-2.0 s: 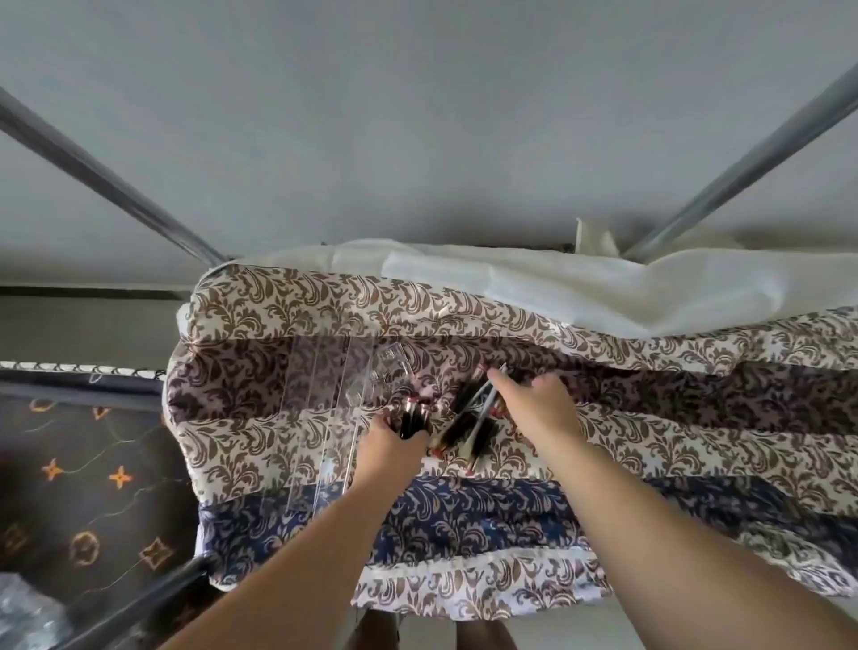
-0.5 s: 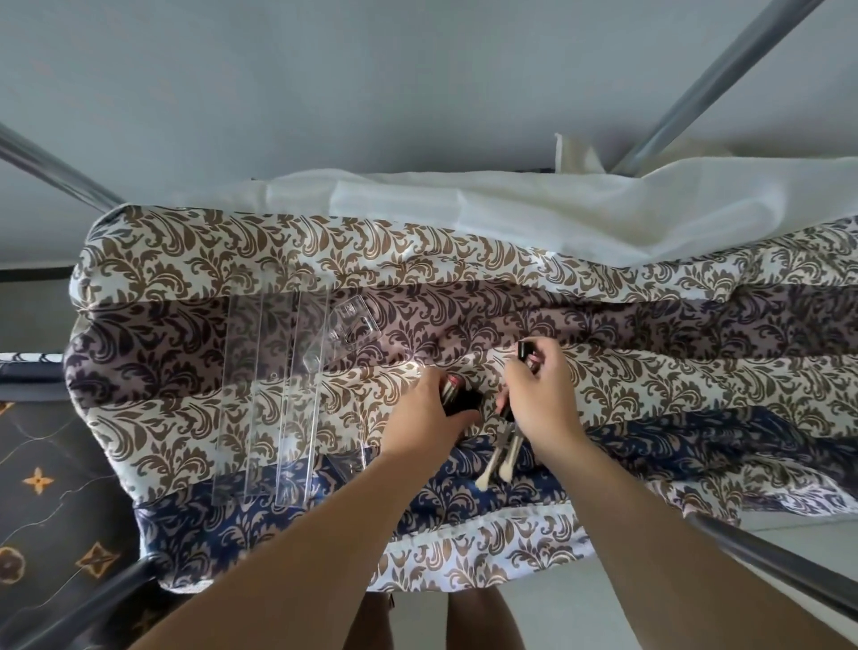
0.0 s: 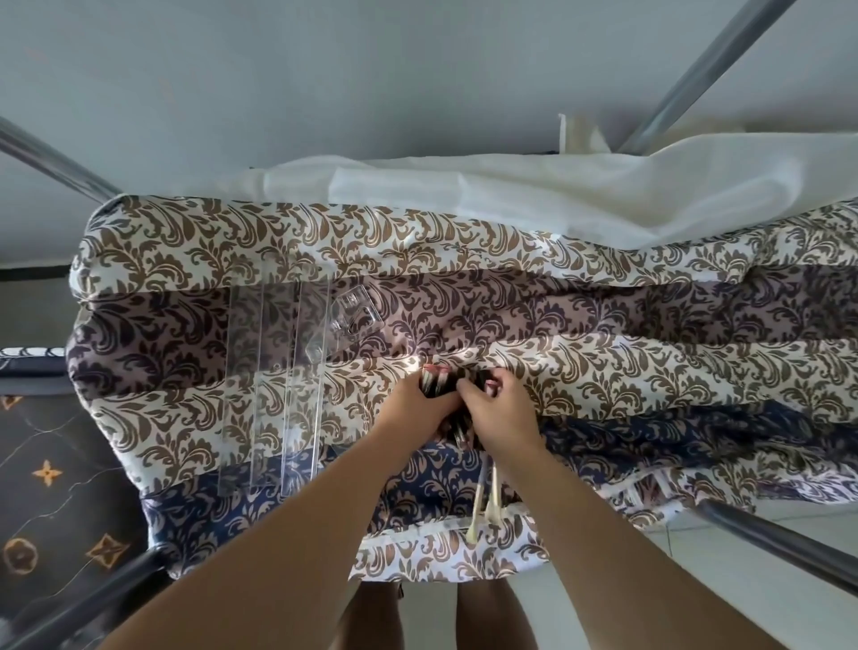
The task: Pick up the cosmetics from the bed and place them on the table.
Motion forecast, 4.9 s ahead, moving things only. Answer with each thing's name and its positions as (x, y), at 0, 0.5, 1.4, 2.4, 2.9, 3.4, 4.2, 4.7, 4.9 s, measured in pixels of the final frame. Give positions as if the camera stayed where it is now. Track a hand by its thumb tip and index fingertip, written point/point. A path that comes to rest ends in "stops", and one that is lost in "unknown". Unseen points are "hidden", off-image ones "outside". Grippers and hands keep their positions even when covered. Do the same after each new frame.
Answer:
bunch of black lipsticks: (438, 385) (449, 389) (75, 620) hidden hidden hidden hidden hidden hidden
bunch of makeup brushes and lipsticks: (488, 442) (509, 441) (754, 642) hidden hidden hidden hidden hidden hidden
left hand: (461, 391)/(455, 389) (473, 379)/(462, 375) outside/(118, 621) unknown
right hand: (460, 375)/(482, 368) (458, 364)/(463, 380) (792, 475)/(689, 453) unknown

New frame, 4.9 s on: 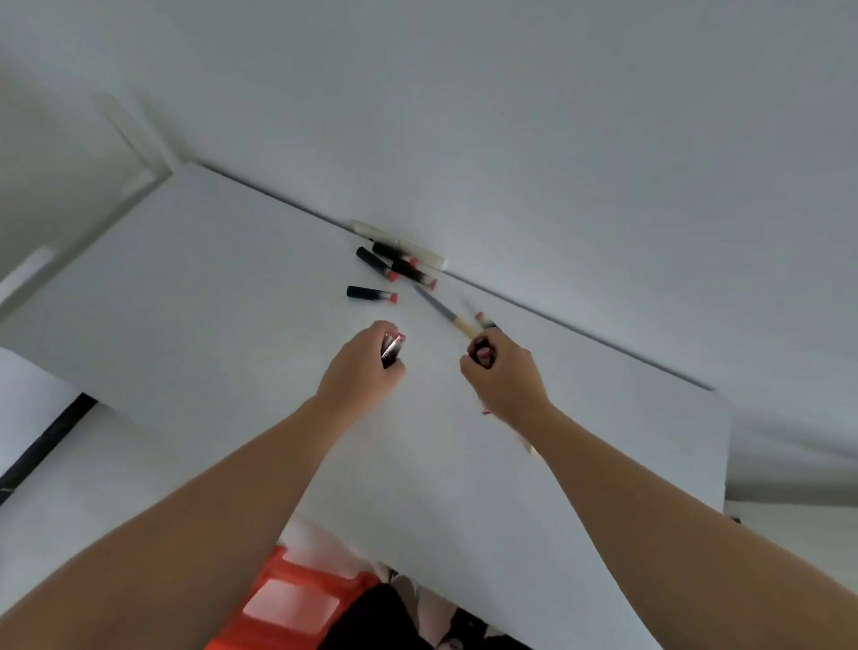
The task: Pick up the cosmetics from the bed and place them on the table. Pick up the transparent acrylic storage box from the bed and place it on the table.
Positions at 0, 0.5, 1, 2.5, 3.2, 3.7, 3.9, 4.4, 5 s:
bunch of black lipsticks: (391, 350) (412, 334) (412, 329) (406, 328) (406, 328) hidden hidden hidden hidden
bunch of makeup brushes and lipsticks: (488, 369) (446, 337) (442, 338) (466, 356) (466, 356) (466, 356) hidden hidden hidden
left hand: (395, 362)/(398, 335) (418, 339)/(409, 308) (417, 330)/(409, 294) (418, 303)/(429, 286) outside outside outside outside unknown
right hand: (468, 361)/(474, 362) (440, 333)/(442, 335) (434, 337)/(444, 311) (554, 341)/(546, 330) outside outside outside outside unknown

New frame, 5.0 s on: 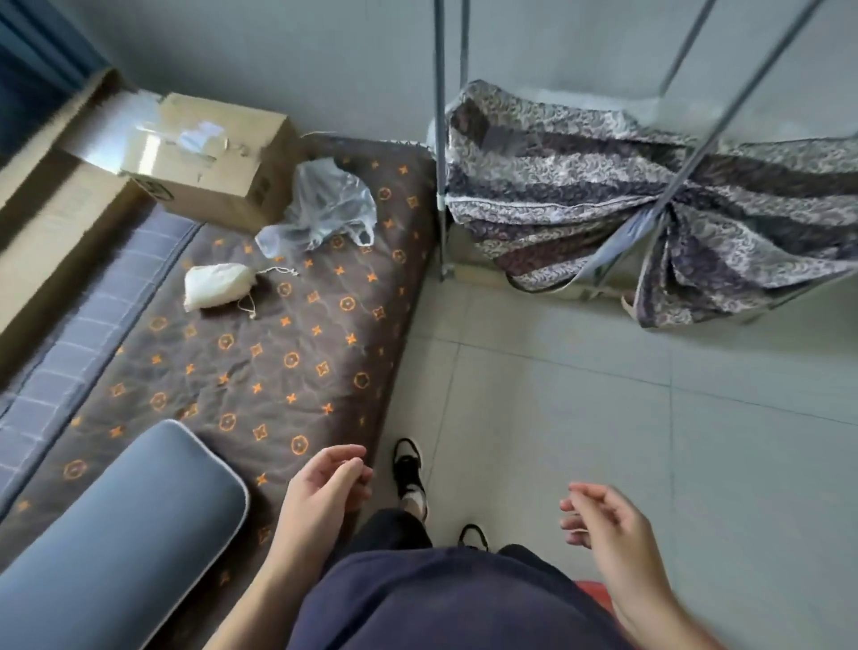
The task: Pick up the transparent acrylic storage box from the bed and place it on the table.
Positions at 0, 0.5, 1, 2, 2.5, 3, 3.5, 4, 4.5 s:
pair of long clear acrylic trays: hidden (495, 147) (495, 147) (495, 147) (496, 154) (496, 150) (507, 145) (504, 136) (531, 67)
long clear acrylic tray: hidden (514, 153) (514, 153) (514, 153) (514, 153) (514, 153) (514, 153) (538, 145) (596, 76)
clear acrylic side panel: hidden hidden hidden (521, 163) (517, 172) (532, 133) (529, 145) (540, 160) (585, 102)
clear acrylic side panel: hidden hidden hidden (530, 129) (530, 129) (525, 132) (523, 139) (531, 148) (578, 84)
left hand: (355, 463)/(367, 457) (388, 296)/(399, 295) (449, 185)/(458, 185) (484, 140)/(473, 145) (499, 166)/(487, 165) (500, 160)/(493, 164) (516, 153)/(508, 163) (510, 148)/(503, 153) (529, 91)/(526, 82)
right hand: (574, 499)/(567, 496) (596, 365)/(592, 362) (631, 232)/(627, 234) (542, 160)/(539, 161) (515, 172)/(518, 174) (529, 137)/(535, 138) (522, 136)/(527, 149) (535, 150)/(544, 159) (585, 104)/(598, 96)

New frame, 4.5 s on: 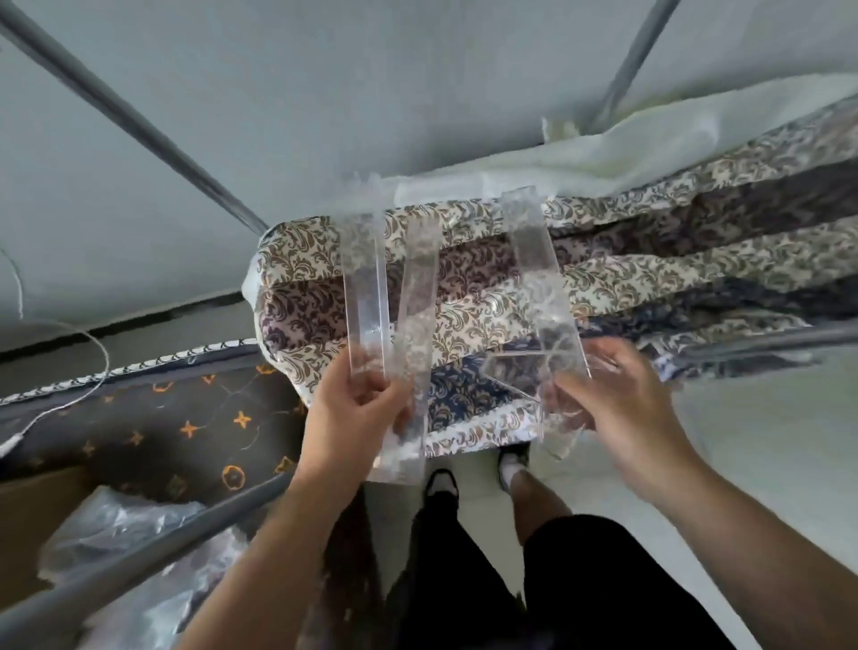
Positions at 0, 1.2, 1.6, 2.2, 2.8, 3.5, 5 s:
pair of long clear acrylic trays: (389, 335) outside hidden hidden hidden hidden hidden
clear acrylic side panel: (563, 418) outside hidden hidden hidden hidden hidden
left hand: (409, 382)/(394, 370) outside unknown

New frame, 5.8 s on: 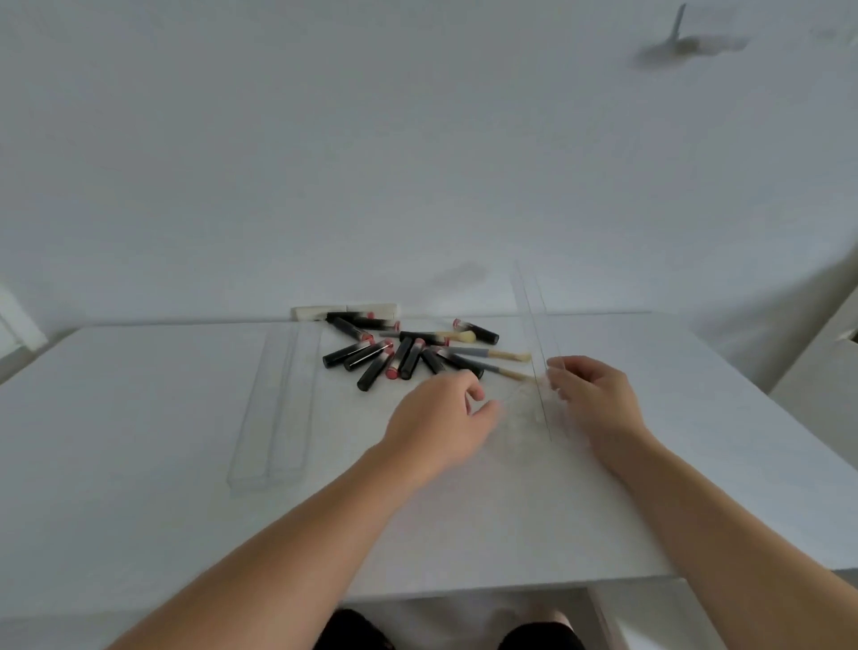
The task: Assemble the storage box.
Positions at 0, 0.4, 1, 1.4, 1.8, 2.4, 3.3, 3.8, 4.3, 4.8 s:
long clear acrylic tray: (540, 351) (570, 335) (571, 308) (525, 315) (542, 316) (548, 317) (569, 303) (437, 306) (432, 332) (432, 337)
clear acrylic side panel: (516, 422) (511, 422) (435, 369) (406, 374) (431, 398) (430, 433) (420, 444) stops
clear acrylic side panel: (526, 406) (526, 406) (526, 406) (526, 406) (526, 406) (526, 406) (537, 383) (360, 334) (350, 325) (359, 330)
left hand: (496, 399)/(479, 397) (533, 396)/(512, 393) (434, 341)/(448, 337) (444, 334)/(442, 345) (456, 384)/(457, 391) (480, 443)/(455, 389) (540, 409)/(516, 396) (364, 283)/(382, 302) (339, 277)/(372, 311) (353, 300)/(372, 322)
right hand: (550, 371)/(547, 367) (573, 359)/(562, 353) (576, 347)/(560, 333) (534, 324)/(524, 330) (544, 343)/(543, 334) (548, 345)/(548, 337) (567, 333)/(563, 321) (490, 353)/(480, 317) (485, 384)/(470, 330) (482, 383)/(468, 331)

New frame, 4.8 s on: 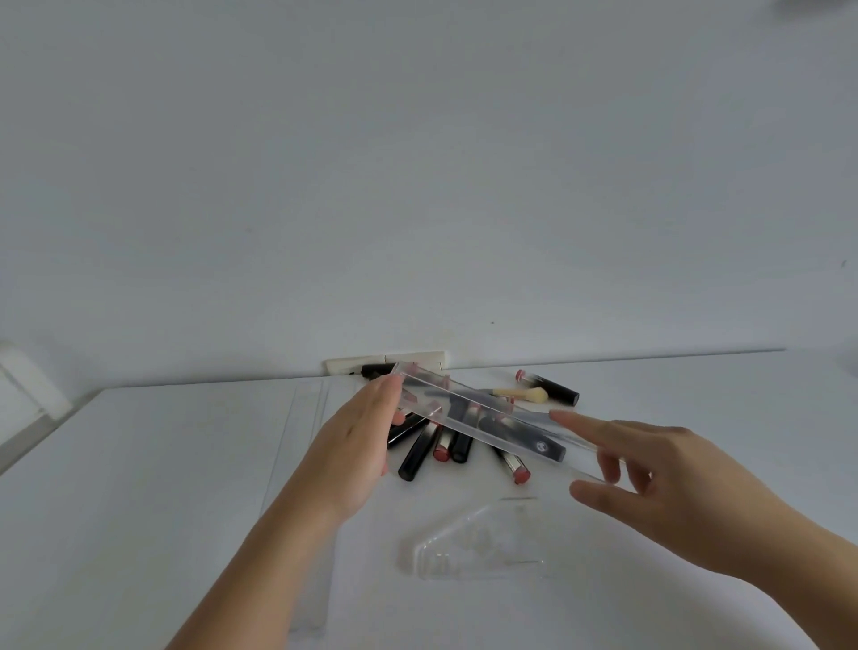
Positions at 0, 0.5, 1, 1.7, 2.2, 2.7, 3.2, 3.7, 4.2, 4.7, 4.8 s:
long clear acrylic tray: (496, 421) (495, 427) (493, 346) (504, 336) (505, 342) (509, 353) (531, 400) (539, 417) (541, 420) (533, 423) (532, 417)
clear acrylic side panel: (479, 541) (479, 541) (479, 541) (533, 538) (617, 481) (707, 499) (691, 473) (704, 481) (704, 478) (701, 479) (698, 466)
clear acrylic side panel: (397, 409) (391, 410) (348, 441) (364, 449) (365, 450) (365, 457) (368, 468) (372, 478) (379, 477) (368, 481) (367, 480)
left hand: (387, 371)/(414, 395) (396, 390)/(415, 389) (339, 358)/(366, 390) (342, 362)/(379, 394) (345, 361)/(382, 394) (350, 363)/(384, 395) (379, 372)/(400, 408) (386, 382)/(407, 413) (388, 382)/(411, 412) (381, 383)/(398, 418) (376, 384)/(395, 417)
right hand: (576, 495)/(549, 415) (584, 500)/(554, 424) (548, 470)/(557, 432) (516, 575)/(556, 545) (647, 516)/(635, 498) (711, 442)/(697, 439) (694, 357)/(635, 385) (718, 342)/(639, 391) (678, 373)/(641, 392) (694, 365)/(639, 393) (687, 371)/(654, 382)

